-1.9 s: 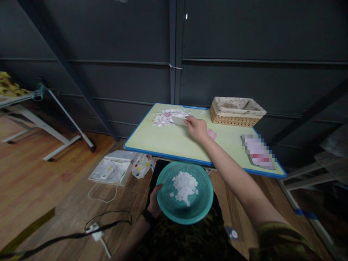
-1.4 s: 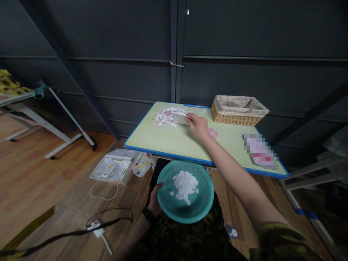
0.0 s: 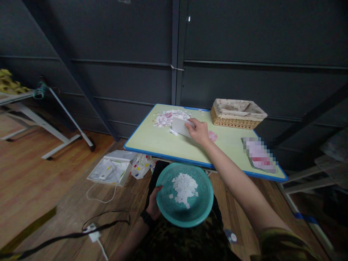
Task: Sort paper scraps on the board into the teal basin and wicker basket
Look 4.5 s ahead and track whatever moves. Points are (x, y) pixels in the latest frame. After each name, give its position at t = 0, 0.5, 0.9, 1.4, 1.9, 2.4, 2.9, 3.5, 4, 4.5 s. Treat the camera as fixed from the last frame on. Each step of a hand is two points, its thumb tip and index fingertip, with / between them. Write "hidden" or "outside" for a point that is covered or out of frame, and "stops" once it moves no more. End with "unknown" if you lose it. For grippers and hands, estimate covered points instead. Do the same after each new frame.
white plastic scraper: (181, 127) (182, 129) (179, 127) (175, 132) (174, 135) (173, 137) (180, 136) (182, 137) (181, 144) (176, 143)
teal plastic basin: (185, 194) (185, 194) (177, 185) (165, 178) stops
small bunch of white paper scraps: (173, 132) (174, 134) (174, 134) (170, 139) (170, 142) (168, 144) (167, 149) (165, 150) (164, 157) hidden
left hand: (163, 187)/(168, 185) (164, 188)/(169, 185) (157, 180)/(160, 177) (144, 172)/(148, 168) (142, 171)/(146, 167) (143, 171)/(146, 168) (143, 172)/(147, 169) stops
right hand: (187, 124)/(186, 121) (188, 125)/(187, 123) (185, 127)/(184, 125) (181, 130)/(182, 131) (180, 133)/(183, 135) (178, 135)/(182, 139) (183, 134)/(188, 136) (187, 135)/(188, 135) (185, 141)/(186, 141) (182, 141)/(182, 142)

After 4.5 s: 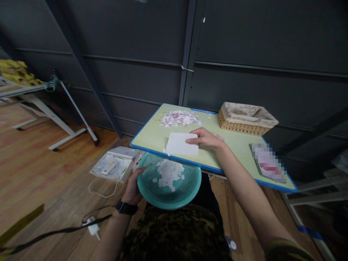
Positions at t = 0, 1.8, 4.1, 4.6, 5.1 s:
white plastic scraper: (182, 144) (210, 105) (205, 115) (207, 120) (207, 123)
teal plastic basin: (169, 180) (183, 197) hidden (189, 203) (188, 201)
left hand: (148, 170)/(150, 170) (159, 187)/(160, 188) unknown
right hand: (188, 142)/(188, 143) (214, 103)/(212, 100) (211, 115)/(208, 111) (215, 119)/(210, 115) (216, 122)/(212, 117)

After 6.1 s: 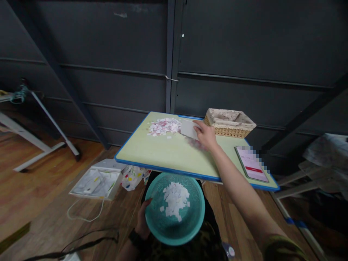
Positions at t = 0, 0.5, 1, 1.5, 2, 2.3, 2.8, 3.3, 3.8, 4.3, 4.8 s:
white plastic scraper: (189, 129) (189, 130) (189, 129) (197, 130) (193, 133) (193, 133) (199, 134) (194, 132) (187, 134) (188, 135) (180, 131)
right hand: (196, 128)/(193, 122) (195, 129)/(192, 123) (196, 128)/(193, 121) (202, 126)/(201, 120) (200, 128)/(197, 123) (200, 128)/(196, 123) (204, 129)/(200, 124) (199, 128)/(197, 122) (194, 130)/(191, 124) (193, 131)/(189, 125) (187, 131)/(184, 123)

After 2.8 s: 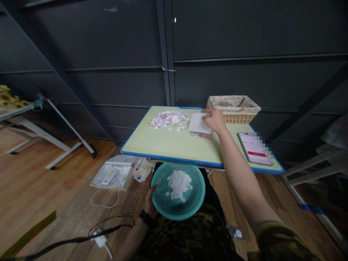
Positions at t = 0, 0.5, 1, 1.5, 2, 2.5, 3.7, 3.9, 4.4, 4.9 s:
white plastic scraper: (200, 123) (194, 121) (187, 124) (188, 125) (180, 122) (181, 130) (187, 136) (190, 134) (181, 136) (182, 140)
teal plastic basin: (178, 189) (178, 190) (179, 189) (179, 189) (179, 189) (179, 190) (171, 185) stops
small bunch of white paper scraps: hidden hidden (173, 130) (173, 131) (172, 132) (174, 139) (171, 149) (172, 149) (168, 152) (172, 158)
left hand: (158, 187)/(161, 184) (159, 187)/(161, 185) (159, 187)/(162, 186) (158, 187)/(162, 185) (158, 187)/(162, 186) (158, 187)/(163, 184) (147, 176)/(149, 176) stops
right hand: (204, 117)/(200, 113) (199, 117)/(197, 111) (193, 120)/(190, 114) (192, 120)/(189, 115) (186, 121)/(183, 114) (186, 125)/(182, 119) (188, 129)/(184, 126) (189, 129)/(185, 125) (183, 132)/(179, 126) (184, 135)/(180, 131)

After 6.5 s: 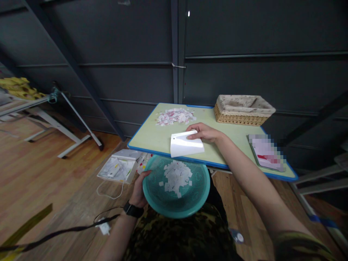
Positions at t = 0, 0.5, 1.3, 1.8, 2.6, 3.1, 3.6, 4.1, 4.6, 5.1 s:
white plastic scraper: (186, 144) (203, 113) (195, 118) (196, 120) (194, 122) (195, 122) (195, 122) (193, 123) (191, 123) (194, 125)
teal plastic basin: (176, 185) (182, 192) stops
left hand: (153, 173)/(155, 172) (162, 182)/(164, 182) (162, 184)/(165, 183) stops
right hand: (190, 139)/(186, 134) (209, 109)/(213, 106) (200, 119)/(200, 110) (200, 119)/(200, 111) (199, 120)/(198, 112) (199, 121)/(198, 112) (199, 121)/(198, 112) (198, 122)/(196, 114) stops

